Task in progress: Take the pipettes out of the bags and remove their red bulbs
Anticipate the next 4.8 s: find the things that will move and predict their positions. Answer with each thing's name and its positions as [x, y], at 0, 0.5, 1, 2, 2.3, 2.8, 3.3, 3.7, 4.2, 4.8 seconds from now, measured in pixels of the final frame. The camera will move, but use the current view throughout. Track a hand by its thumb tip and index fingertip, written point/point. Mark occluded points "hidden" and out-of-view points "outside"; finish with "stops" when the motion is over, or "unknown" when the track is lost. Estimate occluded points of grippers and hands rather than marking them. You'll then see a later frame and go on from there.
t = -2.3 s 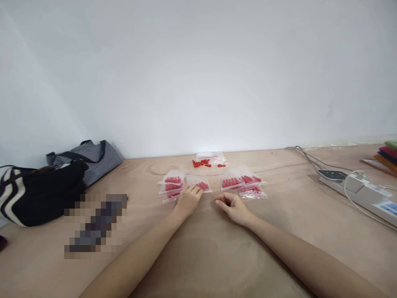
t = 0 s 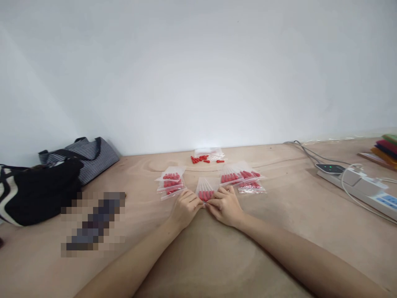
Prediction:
clear zip bag: [205, 190] [206, 190] [205, 189] [204, 204] [202, 203] [202, 203] stops
left hand: [205, 202]/[202, 207] [199, 205]/[207, 207] [201, 202]/[204, 205] [204, 219]/[212, 210] [203, 215]/[211, 202] [200, 215]/[210, 203] [199, 215]/[206, 195] stops
right hand: [208, 204]/[208, 207] [210, 200]/[209, 205] [207, 200]/[208, 204] [223, 202]/[218, 207] [217, 199]/[216, 203] [215, 208]/[211, 192] [210, 214]/[211, 205] [211, 216]/[212, 206] [213, 215]/[215, 207] [216, 210]/[213, 210]

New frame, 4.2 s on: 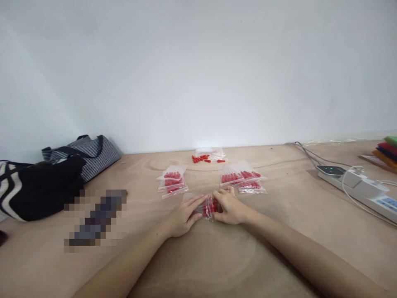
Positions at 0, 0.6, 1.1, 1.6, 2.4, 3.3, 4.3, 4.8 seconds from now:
clear zip bag: [200, 205] [201, 204] [200, 204] [200, 205] [186, 199] [185, 199] [195, 209] [196, 209]
bunch of red-bulb pipettes: hidden hidden hidden [211, 205] [222, 193] [211, 180] stops
left hand: [200, 215]/[207, 197] [199, 213]/[206, 196] [199, 212]/[206, 196] [198, 212]/[206, 196] [181, 208]/[188, 194] [182, 208]/[191, 194] [192, 219]/[200, 199] [192, 219]/[199, 200]
right hand: [213, 214]/[215, 206] [216, 209]/[213, 209] [215, 209]/[215, 205] [218, 209]/[214, 206] [228, 196]/[224, 196] [209, 182]/[213, 182] [211, 210]/[204, 206] [207, 214]/[206, 205]

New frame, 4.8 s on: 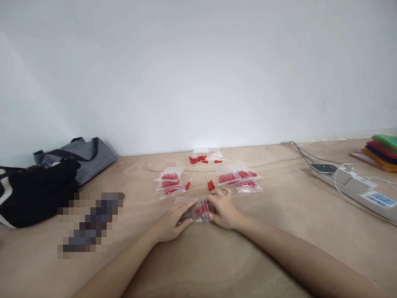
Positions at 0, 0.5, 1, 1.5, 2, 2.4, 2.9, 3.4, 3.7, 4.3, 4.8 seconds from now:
clear zip bag: [194, 209] [193, 209] [191, 205] [175, 210] [155, 210] [150, 210] stops
clear zip bag: [226, 174] [226, 174] [226, 174] [226, 174] [227, 173] [230, 174] [235, 203] [209, 215] [208, 213] [206, 216] [209, 216]
bunch of red-bulb pipettes: [197, 212] [221, 200] [216, 171] [214, 179] stops
left hand: [190, 220]/[197, 201] [190, 223]/[198, 203] [200, 228]/[198, 207] [175, 239]/[185, 220] [163, 222]/[171, 214] [207, 214]/[211, 205] [207, 213]/[212, 200] [208, 225]/[212, 205] [208, 224]/[209, 202] [213, 200]/[221, 203] [214, 200]/[217, 204]
right hand: [205, 214]/[204, 205] [228, 201]/[225, 198] [223, 174]/[218, 173] [216, 184]/[212, 183] [229, 186]/[225, 182] [237, 180]/[232, 183] [247, 215]/[246, 224] [224, 205]/[216, 210] [218, 203]/[221, 206] [216, 208]/[220, 213] [217, 204]/[222, 213]

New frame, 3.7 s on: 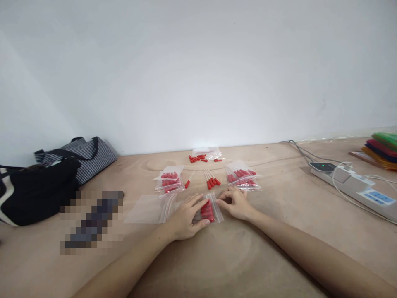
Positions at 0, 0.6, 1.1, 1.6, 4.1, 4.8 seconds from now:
clear zip bag: [205, 210] [203, 214] [206, 214] [205, 214] [203, 219] [204, 215]
left hand: [207, 222]/[208, 200] [212, 199]/[219, 202] [212, 198]/[215, 203] [211, 199]/[215, 204] [213, 203]/[214, 205] [207, 224]/[212, 203]
right hand: [217, 201]/[220, 204] [215, 206]/[218, 211] [216, 202]/[220, 211] [216, 205]/[218, 211] [217, 203]/[216, 206] [218, 211]/[213, 205]

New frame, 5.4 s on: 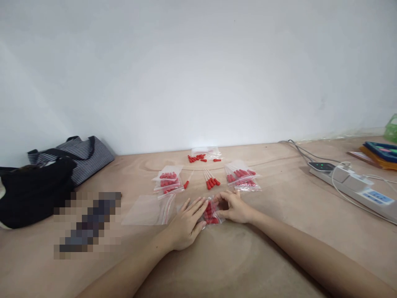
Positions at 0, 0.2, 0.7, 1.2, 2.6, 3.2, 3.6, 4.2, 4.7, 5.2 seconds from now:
bunch of red-bulb pipettes: [209, 208] [210, 208] [227, 193] [228, 171] [221, 182] stops
bunch of red-bulb pipettes: hidden hidden hidden hidden hidden [205, 215] [210, 212] [220, 206] [221, 208] [238, 176]
right hand: [214, 216]/[215, 207] [216, 218]/[216, 210] [235, 194]/[232, 190] [231, 174]/[233, 173] [217, 213]/[214, 210] [212, 229]/[206, 211] [218, 219]/[212, 213] [227, 208]/[220, 207] [223, 214]/[219, 213] [238, 179]/[237, 183]

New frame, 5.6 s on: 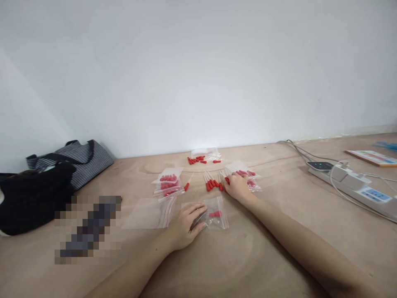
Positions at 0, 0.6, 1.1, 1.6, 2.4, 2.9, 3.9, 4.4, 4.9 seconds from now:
clear zip bag: [205, 214] [206, 214] [205, 214] [204, 216] [151, 216] [141, 215] [141, 215] [144, 218] [143, 213]
clear zip bag: [240, 171] [240, 171] [240, 171] [240, 171] [240, 171] [240, 171] [241, 174] [244, 173] [207, 209]
red-bulb pipette: [189, 183] [189, 183] [189, 183] [189, 183] [189, 183] [195, 183] [203, 183] stops
red-bulb pipette: [210, 215] [210, 215] [226, 209] [226, 178] [226, 180] stops
left hand: [204, 224]/[209, 210] [205, 224]/[210, 210] [204, 224]/[209, 210] [204, 220]/[211, 212] [156, 208]/[165, 201] [193, 183]/[186, 186] [198, 183]/[196, 187] [158, 215]/[164, 201] [154, 204]/[152, 197]
right hand: [227, 180]/[228, 185] [225, 207]/[225, 210] [234, 209]/[237, 209] [227, 177]/[230, 183] [217, 188]/[215, 183] [223, 188]/[224, 186] [243, 171]/[250, 176] [249, 159]/[248, 163] [217, 195]/[221, 202]

